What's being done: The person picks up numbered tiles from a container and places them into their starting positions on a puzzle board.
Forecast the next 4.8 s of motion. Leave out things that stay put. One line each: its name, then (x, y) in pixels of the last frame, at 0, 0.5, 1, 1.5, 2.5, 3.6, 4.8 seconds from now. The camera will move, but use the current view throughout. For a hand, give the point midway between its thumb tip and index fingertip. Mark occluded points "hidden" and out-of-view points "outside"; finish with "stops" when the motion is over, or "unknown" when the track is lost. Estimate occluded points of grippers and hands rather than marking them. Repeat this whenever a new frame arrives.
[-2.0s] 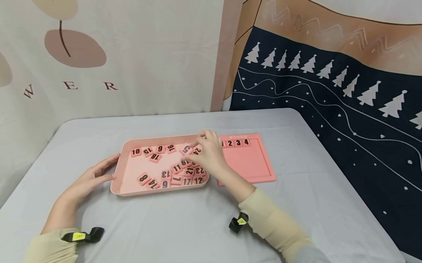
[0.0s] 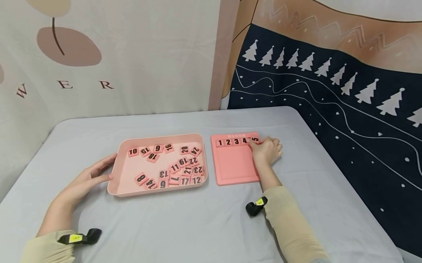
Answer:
right hand: (248, 142) (250, 139) (250, 139) (250, 143) (242, 136) (183, 147) (161, 179)

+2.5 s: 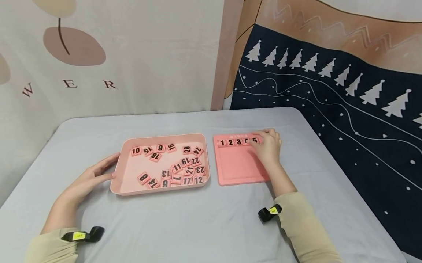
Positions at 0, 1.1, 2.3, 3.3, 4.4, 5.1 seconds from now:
pink number 6 tile: (165, 183) (165, 183) (165, 183) (164, 182) (211, 145) (225, 148)
right hand: (245, 136) (186, 147) (163, 179) (160, 182) (206, 149) (221, 153)

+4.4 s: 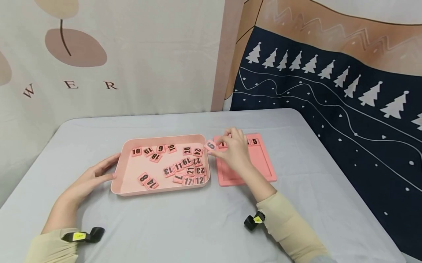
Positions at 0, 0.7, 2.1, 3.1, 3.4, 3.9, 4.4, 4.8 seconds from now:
pink number 6 tile: (211, 145) (225, 149) stops
pink number 7 tile: (178, 178) (178, 178) (178, 178) (178, 179) (179, 175) (206, 164) (233, 155) (237, 153)
right hand: (207, 150) (221, 154) (185, 166) (175, 181) (176, 177) (202, 164) (228, 155) (233, 153)

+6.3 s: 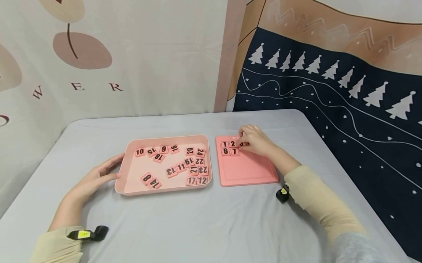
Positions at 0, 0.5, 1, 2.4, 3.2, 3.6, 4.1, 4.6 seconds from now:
pink number 8 tile: (147, 178) (147, 178) (147, 178) (147, 178) (146, 177) (145, 176) (150, 167) (184, 147)
right hand: (232, 148) (227, 148) (199, 150) (145, 172) (140, 178) (140, 178) (145, 170) (179, 150)

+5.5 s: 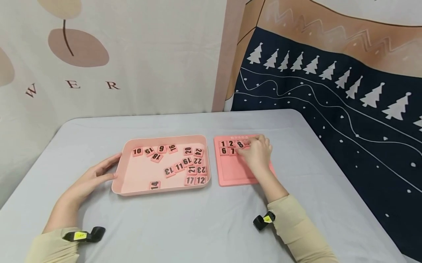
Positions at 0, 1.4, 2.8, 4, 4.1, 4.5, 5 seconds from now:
right hand: (235, 147) (236, 155) (204, 152) (165, 151) (161, 151) (157, 149) (157, 150)

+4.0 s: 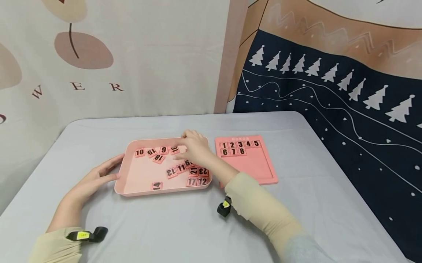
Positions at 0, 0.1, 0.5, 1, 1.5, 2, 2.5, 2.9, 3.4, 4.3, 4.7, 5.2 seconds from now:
pink number 9 tile: (164, 150) (164, 150) (164, 150) (164, 150) (165, 151) (172, 147) (204, 148) (235, 151) (251, 151) (250, 150) (250, 150) hidden
right hand: (167, 152) (163, 152) (160, 150) (159, 151) (162, 153) (168, 149) (200, 150) (231, 151) (247, 152) (247, 151) (247, 150) (224, 145)

